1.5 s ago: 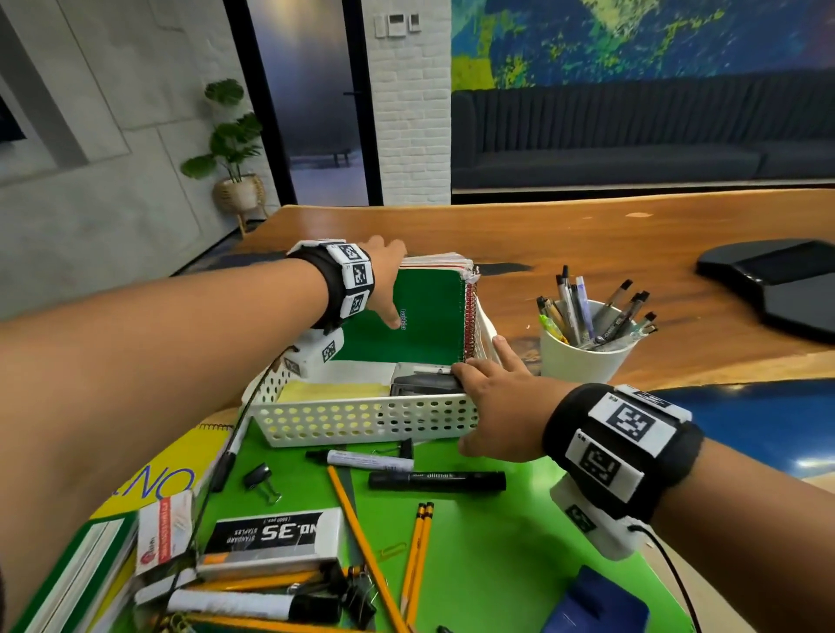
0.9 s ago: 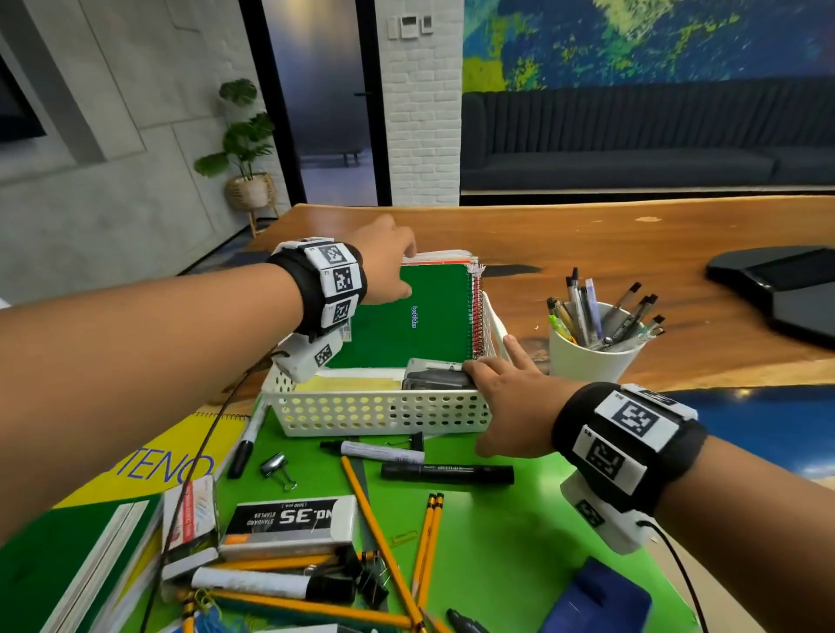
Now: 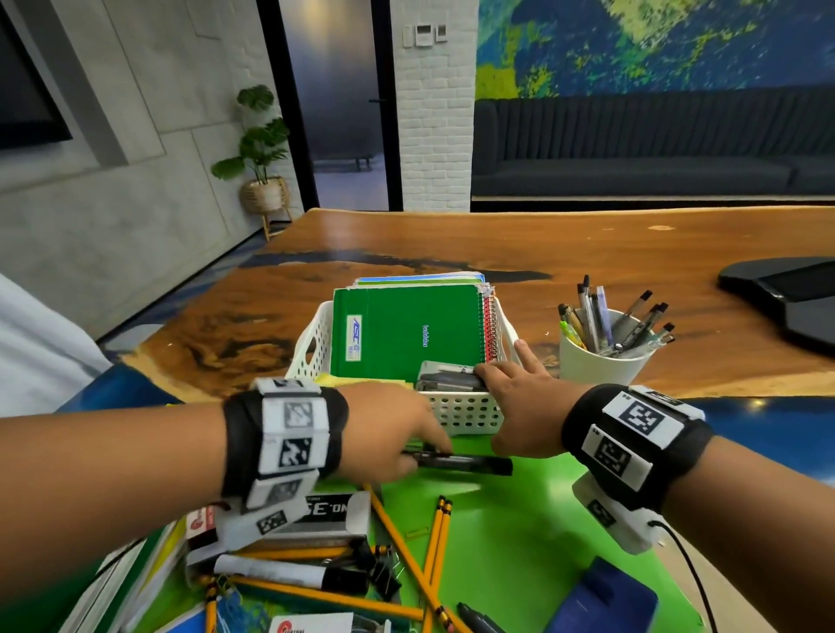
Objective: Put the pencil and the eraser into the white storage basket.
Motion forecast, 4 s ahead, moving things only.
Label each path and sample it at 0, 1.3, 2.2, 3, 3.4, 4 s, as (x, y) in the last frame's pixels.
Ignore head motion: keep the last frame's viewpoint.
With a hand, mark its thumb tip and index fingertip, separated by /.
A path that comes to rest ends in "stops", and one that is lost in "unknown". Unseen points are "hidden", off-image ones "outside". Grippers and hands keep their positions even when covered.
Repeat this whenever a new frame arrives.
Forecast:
stack of notebooks with green cover: (411, 333) (411, 333) (411, 333) (415, 328) (418, 321) (420, 314)
black marker: (450, 462) hidden (380, 373) stops
white marker with black cap: hidden (390, 449) (387, 339) (401, 362) stops
left hand: (421, 460)/(454, 448) (307, 393)/(314, 359) (301, 390)/(310, 356) (300, 390)/(310, 355) (302, 392)/(311, 355) (300, 370)/(299, 340)
right hand: (495, 437)/(480, 364) (408, 433)/(422, 434) (416, 344)/(438, 350) (437, 327)/(441, 279) (441, 318)/(443, 274) (464, 290)/(442, 261)

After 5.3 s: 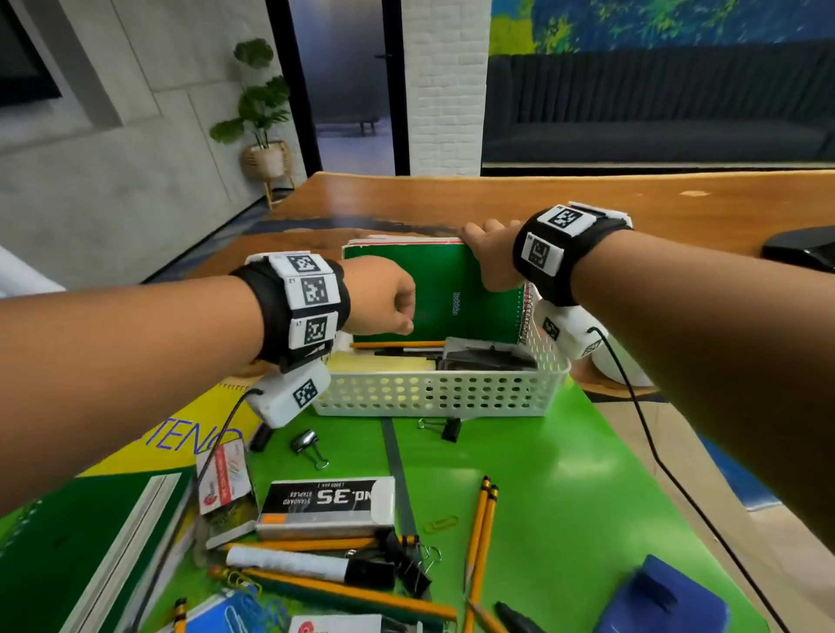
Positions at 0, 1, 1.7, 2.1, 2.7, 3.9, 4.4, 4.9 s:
pair of yellow pencils: (479, 544) (444, 556) (439, 311) (411, 359) stops
No. 35 staples box: (327, 505) (327, 505) (327, 505) (327, 505) (344, 431) (384, 364) stops
black marker and yellow pencil: (509, 619) (509, 619) (509, 619) (509, 619) (509, 619) (509, 619) (520, 586) (530, 554)
left hand: (415, 326)/(406, 321) (438, 483)/(449, 491) (384, 314)/(383, 311) (408, 378)/(402, 361) (340, 448)/(371, 419) (438, 347)/(437, 340) unknown

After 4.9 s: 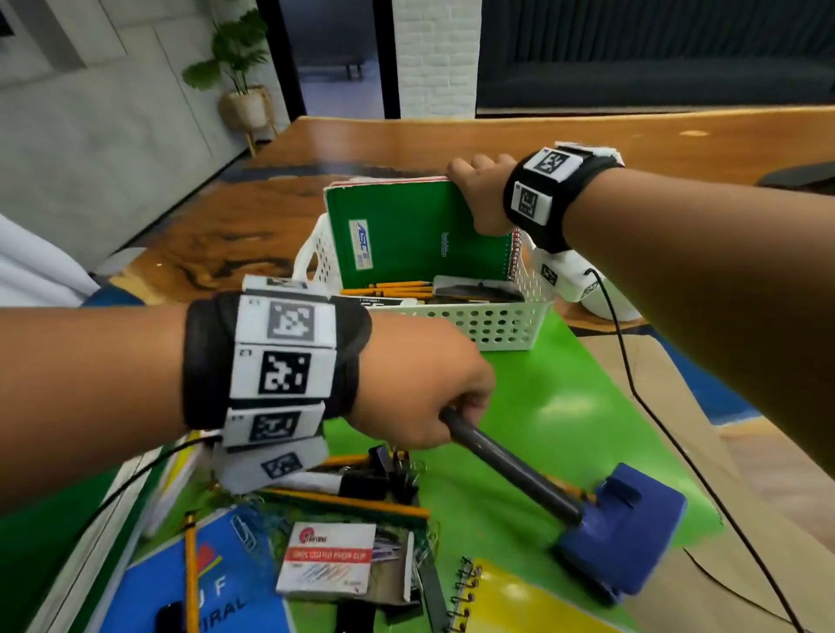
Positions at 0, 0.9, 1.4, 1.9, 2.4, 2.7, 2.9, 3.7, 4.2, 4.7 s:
black marker and yellow pencil: (511, 467) (392, 289) (392, 289) (392, 289) (392, 289) (392, 289) (392, 289) (392, 289) (392, 289) hidden
black binder clip: (299, 379) (299, 379) (316, 381) hidden hidden hidden hidden hidden hidden hidden
blue hole punch: (624, 530) (624, 530) (624, 530) (624, 530) (624, 530) (624, 530) (624, 530) (624, 530) (531, 391) (465, 238)
left hand: (448, 419)/(465, 415) (382, 278)/(372, 264) (315, 378)/(334, 371) (354, 280)/(353, 274) (341, 256)/(347, 222) (322, 290)/(306, 245) (327, 291)/(310, 249) unknown
right hand: (487, 217)/(463, 178) (485, 220)/(457, 177) (489, 214)/(456, 171) (483, 171)/(468, 154) (447, 370)/(451, 372) (439, 382)/(432, 381) (441, 385)/(428, 384) unknown

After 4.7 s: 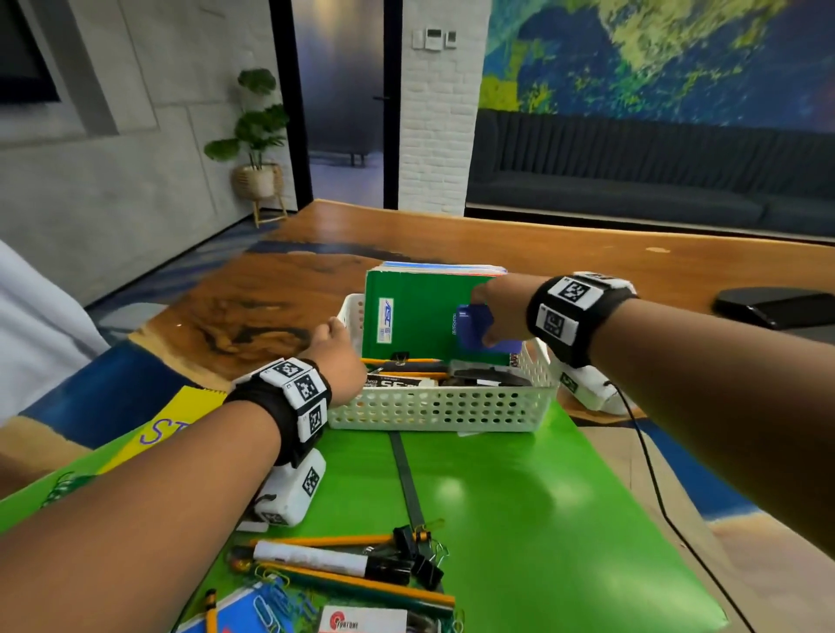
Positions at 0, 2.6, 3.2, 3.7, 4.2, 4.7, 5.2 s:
blue hole punch: (483, 329) (496, 355) stops
bunch of black binder clips: (420, 556) (431, 506) (408, 359) (408, 359) hidden hidden hidden
yellow pencil: (335, 540) (335, 540) (324, 521) (448, 343) (394, 350) stops
thick white marker with black cap: (331, 561) (331, 561) (331, 561) (331, 561) (331, 561) (331, 561) (353, 528)
yellow pencil and green pencil: (352, 585) (352, 585) (352, 585) (352, 585) (352, 585) (352, 585) (340, 573)
left hand: (349, 364)/(327, 318) (354, 360)/(337, 323) (352, 361)/(334, 320) (353, 363)/(330, 317) (354, 361)/(330, 316) (369, 451)/(367, 423) (328, 534)/(339, 510)
right hand: (485, 341)/(482, 312) (438, 490)/(432, 501) (403, 490)/(402, 484) (517, 331)/(514, 344) (430, 349)/(433, 361) (412, 517)/(413, 523) (419, 593)/(439, 552)

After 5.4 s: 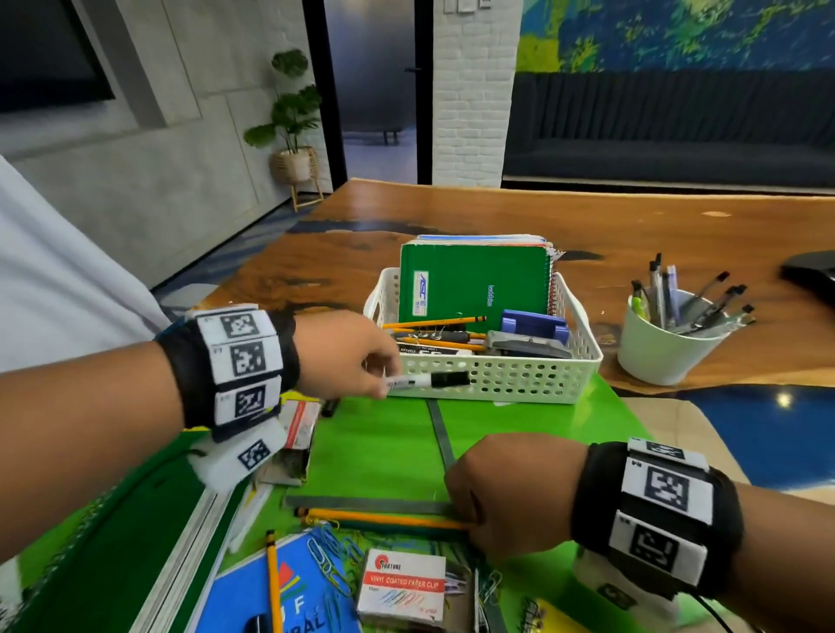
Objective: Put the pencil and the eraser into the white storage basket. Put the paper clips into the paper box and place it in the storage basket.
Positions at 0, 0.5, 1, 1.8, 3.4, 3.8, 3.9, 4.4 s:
thick white marker with black cap: (420, 381) (427, 338) (427, 338) hidden hidden hidden hidden hidden
yellow pencil and green pencil: (389, 519) (430, 409) (443, 306) (430, 320) (452, 329) (452, 329) (452, 329) hidden
narrow open paper clip box: hidden (288, 441) (288, 441) (285, 450) (358, 469) stops
white marker with black cap: (257, 624) hidden hidden hidden (365, 572) (367, 321) (393, 290) (445, 326)
yellow pencil: (274, 582) (274, 582) (274, 582) (274, 582) (274, 582) (274, 582) (294, 560) (376, 467)
left hand: (389, 393)/(396, 381) (395, 302)/(396, 293) (297, 337)/(300, 327) (322, 453)/(320, 405) (322, 607)/(326, 582) (335, 333)/(331, 333) (366, 298)/(361, 297) (344, 325)/(324, 320)
right hand: (477, 527)/(477, 506) (520, 406)/(520, 408) (511, 288)/(506, 296) (469, 316)/(470, 308) (400, 562)/(397, 537) (356, 606)/(383, 555) unknown

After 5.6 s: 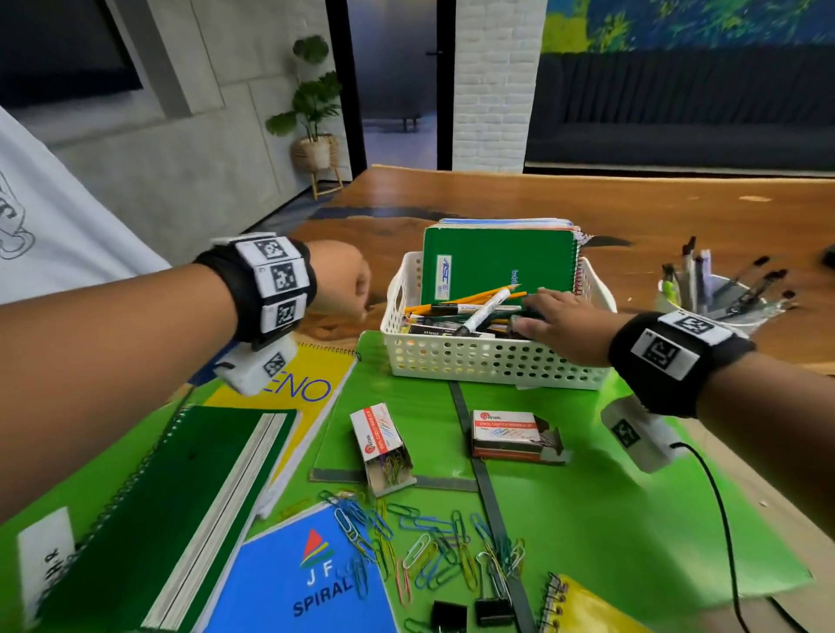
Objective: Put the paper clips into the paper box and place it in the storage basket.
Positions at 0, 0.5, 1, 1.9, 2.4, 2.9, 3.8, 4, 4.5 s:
green spiral notebook with white stripes: (176, 516) (172, 529) (191, 460) (422, 158) (425, 142) (481, 215) hidden hidden hidden
yellow STENO pad: (298, 394) (298, 394) (298, 394) (298, 394) (298, 394) (298, 394) (254, 403) (270, 319) (418, 94)
left hand: (366, 312)/(352, 307) (225, 475)/(261, 405) (219, 387)/(248, 379) (362, 164)/(357, 145) (371, 158)/(374, 134) (438, 223)/(453, 239) (304, 354)/(308, 342) (281, 278)/(289, 267) (330, 79)/(337, 45)
right hand: (513, 321)/(525, 308) (514, 319)/(521, 299) (512, 319)/(520, 298) (537, 265)/(537, 225) (542, 264)/(535, 225) (545, 266)/(526, 231) (555, 256)/(521, 223) stops

